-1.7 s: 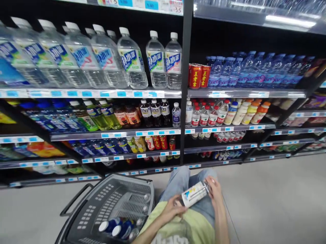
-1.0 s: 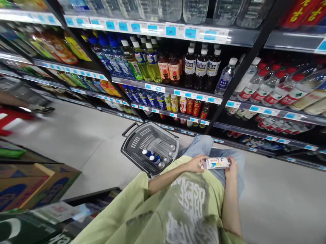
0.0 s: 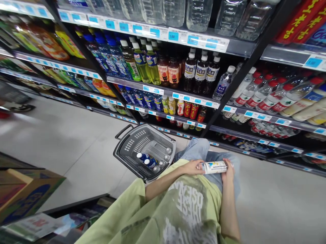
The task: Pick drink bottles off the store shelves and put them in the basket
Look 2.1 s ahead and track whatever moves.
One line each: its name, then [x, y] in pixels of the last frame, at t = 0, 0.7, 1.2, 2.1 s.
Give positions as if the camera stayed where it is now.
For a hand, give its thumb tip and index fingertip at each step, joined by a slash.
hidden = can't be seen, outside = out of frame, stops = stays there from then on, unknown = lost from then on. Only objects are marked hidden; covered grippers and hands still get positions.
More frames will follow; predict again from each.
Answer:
clear bottle with white, blue and yellow label: [214, 167] [211, 163] [205, 162] [170, 154]
left hand: [204, 175]/[205, 164] [196, 169]/[203, 159] [197, 175]/[199, 157] [165, 147]/[160, 151]
right hand: [224, 159]/[227, 160] [222, 158]/[224, 158] [198, 163]/[209, 152] [186, 162]/[186, 158]

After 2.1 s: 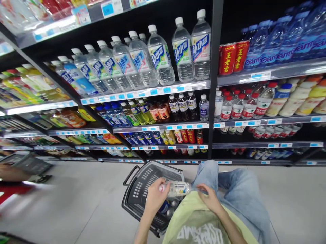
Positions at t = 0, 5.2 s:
left hand: [169, 182]/[165, 188] [179, 203]/[181, 203]

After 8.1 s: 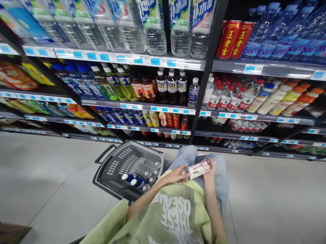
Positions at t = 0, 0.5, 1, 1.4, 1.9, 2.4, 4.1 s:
clear bottle with white and red label: [198, 170] [198, 167] [199, 168] [200, 169] [201, 169] [201, 170] [172, 171]
left hand: [188, 177]/[190, 171] [189, 170]/[186, 176] [189, 178]/[189, 165] [190, 171]/[184, 180] [189, 180]/[190, 166] [191, 178]/[181, 184] [159, 161]/[158, 162]
right hand: [209, 158]/[210, 162] [211, 159]/[211, 160] [210, 160]/[211, 161] [212, 160]/[212, 160] [213, 160]/[213, 160] [212, 160]/[210, 158] [187, 166]/[187, 168]

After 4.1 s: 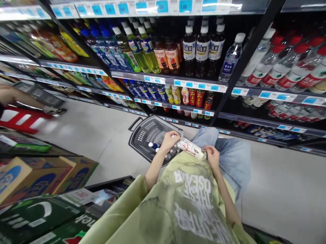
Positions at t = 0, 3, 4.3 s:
clear bottle with white and red label: [191, 148] [163, 131] hidden
small clear water bottle with purple label: [231, 60] [231, 60] [226, 65]
left hand: [180, 137]/[178, 138] [173, 134]/[174, 134] [245, 46]/[242, 45]

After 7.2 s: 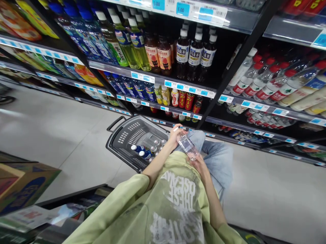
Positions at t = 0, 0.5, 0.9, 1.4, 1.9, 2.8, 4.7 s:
small clear water bottle with purple label: [187, 145] [186, 148] [187, 148] [190, 146] [189, 146] [164, 132] [160, 140]
left hand: [183, 130]/[181, 126] [181, 130]/[178, 132] [179, 129]/[176, 131] [187, 132]/[185, 130] [186, 132]/[183, 132] [161, 128]/[157, 130] [164, 137]/[162, 136]
right hand: [195, 155]/[190, 150] [188, 156]/[190, 148] [189, 155]/[195, 149] [199, 146]/[191, 157] [197, 146]/[190, 158] [192, 149]/[188, 158] [191, 148]/[189, 159]

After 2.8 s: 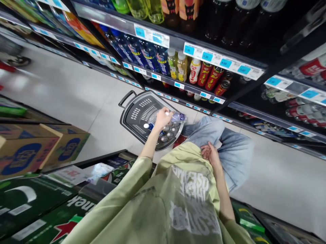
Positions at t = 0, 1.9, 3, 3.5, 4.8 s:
right hand: [207, 141]/[201, 149] [206, 138]/[202, 149] [204, 136]/[197, 145] [203, 137]/[196, 145] unknown

